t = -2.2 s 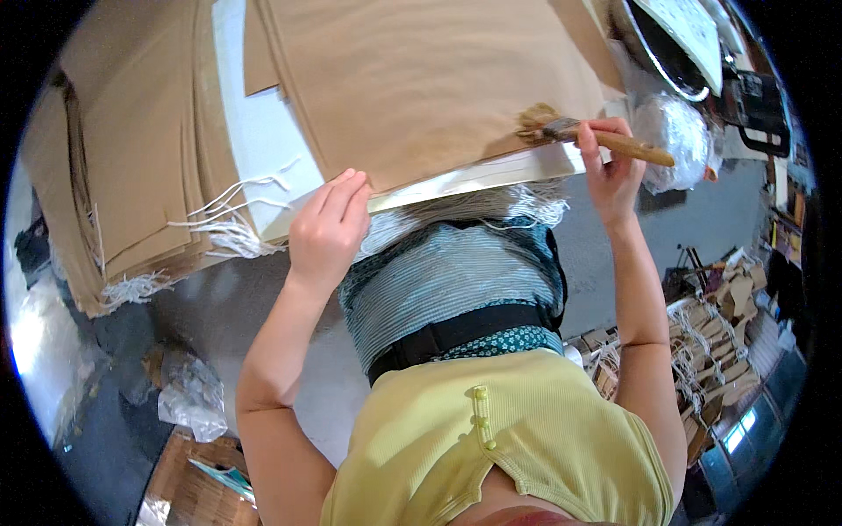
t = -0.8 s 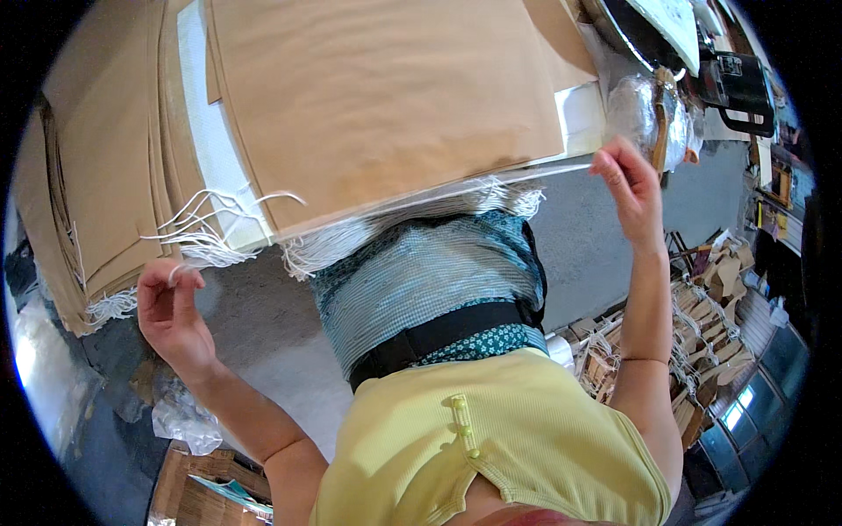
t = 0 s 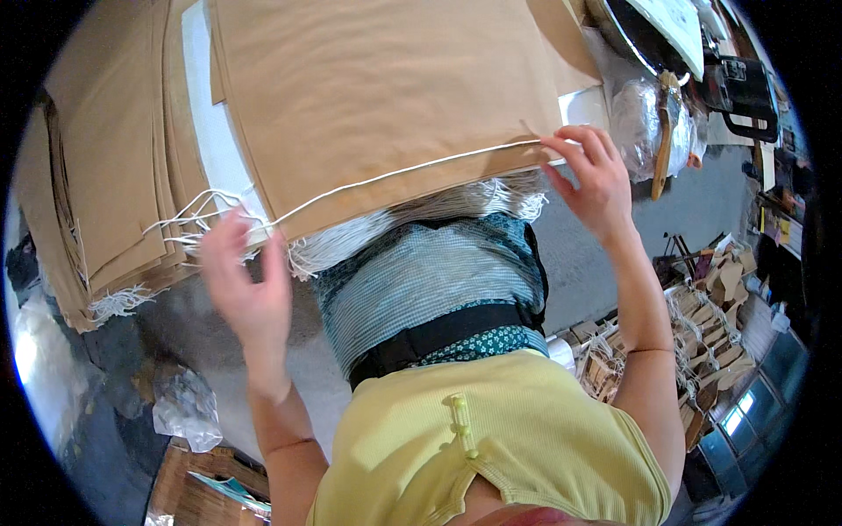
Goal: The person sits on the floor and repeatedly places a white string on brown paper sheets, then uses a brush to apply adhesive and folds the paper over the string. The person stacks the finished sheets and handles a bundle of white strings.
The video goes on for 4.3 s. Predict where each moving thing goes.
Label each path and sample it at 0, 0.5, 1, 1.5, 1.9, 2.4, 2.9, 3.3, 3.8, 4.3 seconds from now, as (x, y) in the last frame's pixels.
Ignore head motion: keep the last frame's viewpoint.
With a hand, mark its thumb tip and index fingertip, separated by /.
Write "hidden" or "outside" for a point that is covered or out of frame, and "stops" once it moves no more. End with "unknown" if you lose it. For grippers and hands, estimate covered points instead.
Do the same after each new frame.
brown paper bag: (388, 85) (393, 82) (389, 86) (388, 85) (384, 64) (363, 11) (135, 100) (90, 126) stops
brown paper bag: hidden hidden hidden hidden hidden hidden outside (307, 15) (376, 21) (362, 32)
left hand: (276, 233)/(236, 204) (334, 217)/(308, 182) (338, 216)/(311, 192) (369, 189)/(366, 158) (369, 222)/(373, 168) (288, 197)/(293, 197) (112, 331)/(107, 320) (98, 302)/(111, 304) outside outside
right hand: (564, 161)/(560, 138) (551, 172)/(543, 146) (551, 136)/(550, 130) (534, 118)/(541, 114) (449, 192)/(437, 145) (563, 117)/(564, 98) (329, 215)/(328, 208) (377, 235)/(329, 197) (538, 120)/(566, 80) (535, 96)/(540, 91)

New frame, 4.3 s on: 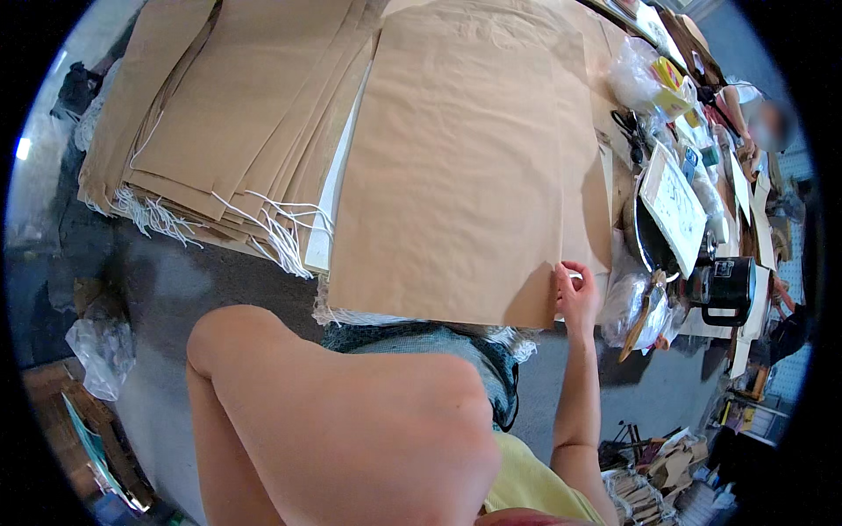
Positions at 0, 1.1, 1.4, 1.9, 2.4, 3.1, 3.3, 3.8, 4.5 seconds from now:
wooden-handled glue brush: (642, 317) (642, 317) (642, 317) (642, 312) (693, 295) (573, 290) (485, 291) (601, 303) (641, 308)
brown paper bag: (460, 164) (462, 168) (468, 159) (501, 168) (507, 164) (472, 213) (474, 220) (472, 220) (457, 223)
left hand: outside/(372, 507) (456, 465)/(379, 411) (467, 225)/(430, 276) (365, 298)/(373, 285) (390, 282)/(394, 269) (371, 294)/(374, 285) (371, 293)/(375, 285) (360, 284)/(364, 278) (392, 337)/(394, 333)
right hand: (558, 267)/(562, 265) (559, 259)/(554, 272) (577, 274)/(574, 273) (643, 313)/(640, 289) (669, 290)/(677, 282) (579, 285)/(567, 284) (467, 286)/(470, 282) (598, 300)/(603, 295) (468, 343)/(465, 325)

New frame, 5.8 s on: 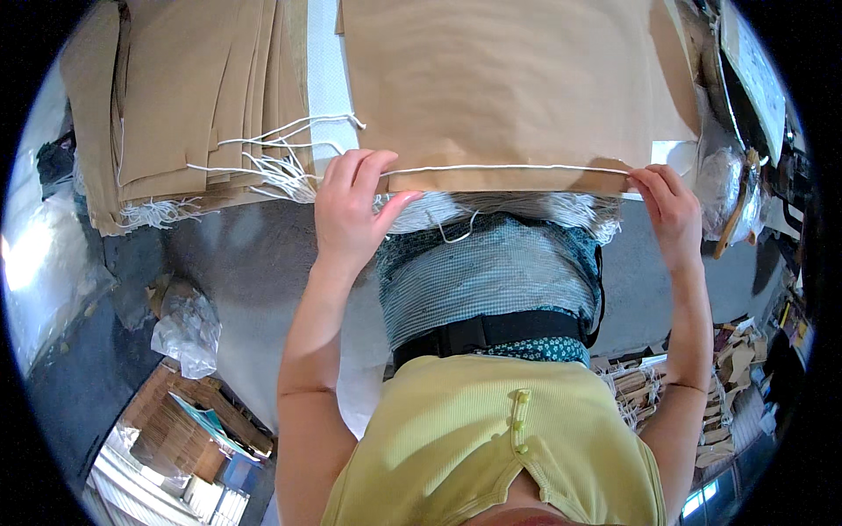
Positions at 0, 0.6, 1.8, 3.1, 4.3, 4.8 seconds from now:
wooden-handled glue brush: (739, 201) (739, 201) (739, 201) (740, 203) (669, 184) (746, 211)
brown paper bag: (500, 79) (499, 73) (501, 46) (183, 54) stops
brown paper bag: hidden hidden hidden outside (535, 77) (521, 91)
white string: (500, 167) (476, 163) hidden hidden hidden hidden
left hand: (415, 195)/(391, 160) (409, 172)/(394, 160) (365, 183)/(350, 139) (495, 151)/(511, 131) (434, 187)/(437, 180) (434, 225)/(437, 214)
right hand: (632, 190)/(638, 176) (631, 156)/(635, 151) (632, 173)/(649, 133) (735, 213)/(736, 182) (648, 169)/(651, 170) (749, 215)/(755, 194)

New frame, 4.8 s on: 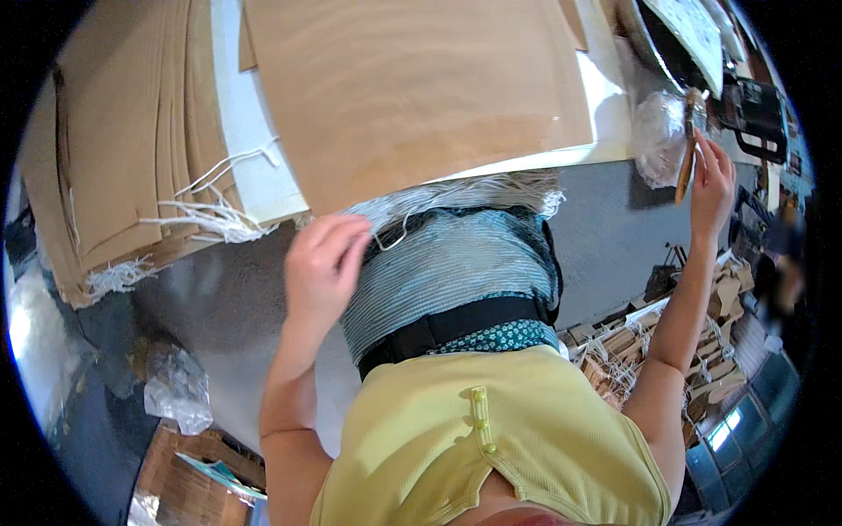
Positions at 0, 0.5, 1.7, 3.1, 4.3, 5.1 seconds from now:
wooden-handled glue brush: (689, 145) (685, 141) (685, 141) (685, 141) (683, 136) (545, 139)
brown paper bag: (421, 85) (421, 85) (412, 61) (349, 16) (96, 136) (96, 136)
brown paper bag: hidden hidden hidden outside outside (433, 60)
white string: hidden (368, 253) (441, 151) hidden hidden hidden
left hand: (364, 238)/(365, 227) (298, 270)/(295, 259) (358, 190)/(338, 173) (245, 195)/(248, 200) (342, 79)/(339, 75) (353, 205)/(358, 191)
right hand: (693, 148)/(695, 126) (456, 240)/(444, 236) (564, 116)/(570, 110) (528, 155)/(527, 151) (688, 140)/(688, 118) (536, 132)/(530, 127)

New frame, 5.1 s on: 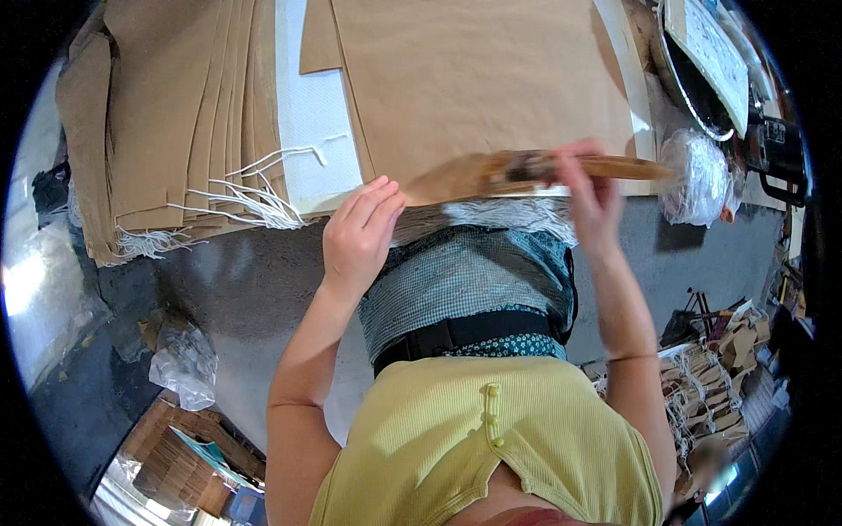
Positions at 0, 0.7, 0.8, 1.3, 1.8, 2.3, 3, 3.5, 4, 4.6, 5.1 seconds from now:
wooden-handled glue brush: (572, 167) (715, 162) (708, 180) (701, 177) (701, 177) (701, 177) (701, 177) (701, 177) (701, 177) (701, 177) (714, 177)
brown paper bag: (480, 85) (465, 110) (467, 111) (467, 111) (467, 111) (462, 102) (461, 101) (459, 71) (278, 64) (167, 104) (167, 104)
brown paper bag: hidden hidden hidden hidden hidden hidden hidden hidden (519, 18) outside (476, 64)
white string: hidden hidden hidden (449, 255) (481, 176) (481, 177) hidden hidden hidden hidden hidden
left hand: (394, 209)/(400, 197) (355, 226)/(357, 220) (382, 238)/(381, 231) (417, 254)/(423, 248) (300, 203)/(299, 195) (387, 213)/(371, 180) (444, 213)/(463, 169) (354, 208)/(338, 166) (175, 248)/(175, 238) (392, 185)/(393, 151) (414, 210)/(420, 197)
right hand: (567, 161)/(562, 156) (716, 184)/(720, 161) (715, 196)/(713, 170) (479, 256)/(473, 244) (635, 172)/(639, 171) (591, 189)/(594, 180) (584, 155)/(588, 148) (585, 189)/(593, 150) (449, 216)/(461, 214) (582, 164)/(571, 145) (690, 169)/(695, 164)

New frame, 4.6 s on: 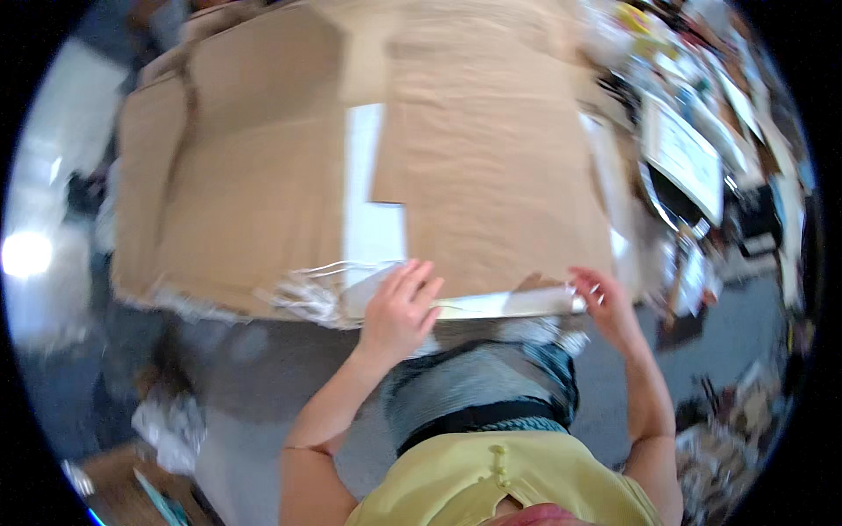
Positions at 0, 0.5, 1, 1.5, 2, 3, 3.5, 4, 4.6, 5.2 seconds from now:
wooden-handled glue brush: (676, 279) (687, 273) (569, 306) (693, 265) (680, 277) stops
brown paper bag: (493, 151) (502, 211) (508, 243) (490, 252) (490, 251) (490, 242) (486, 244) (488, 237) (462, 186) (246, 159)
left hand: (430, 307)/(435, 280) (445, 328)/(452, 318) (431, 328)/(436, 321) (402, 337)/(402, 333) (439, 354)/(439, 349) (427, 329)/(419, 303) (422, 305)/(418, 298) (454, 334)/(476, 300) (362, 296)/(361, 299) (200, 300)/(183, 289)
right hand: (580, 288)/(572, 273) (667, 274)/(671, 268) (548, 303)/(557, 304) (693, 274)/(697, 253) (538, 332)/(526, 318) (589, 314)/(590, 307) (584, 280)/(590, 275) (530, 321)/(528, 291) (563, 318)/(563, 316) (407, 329)/(396, 324)

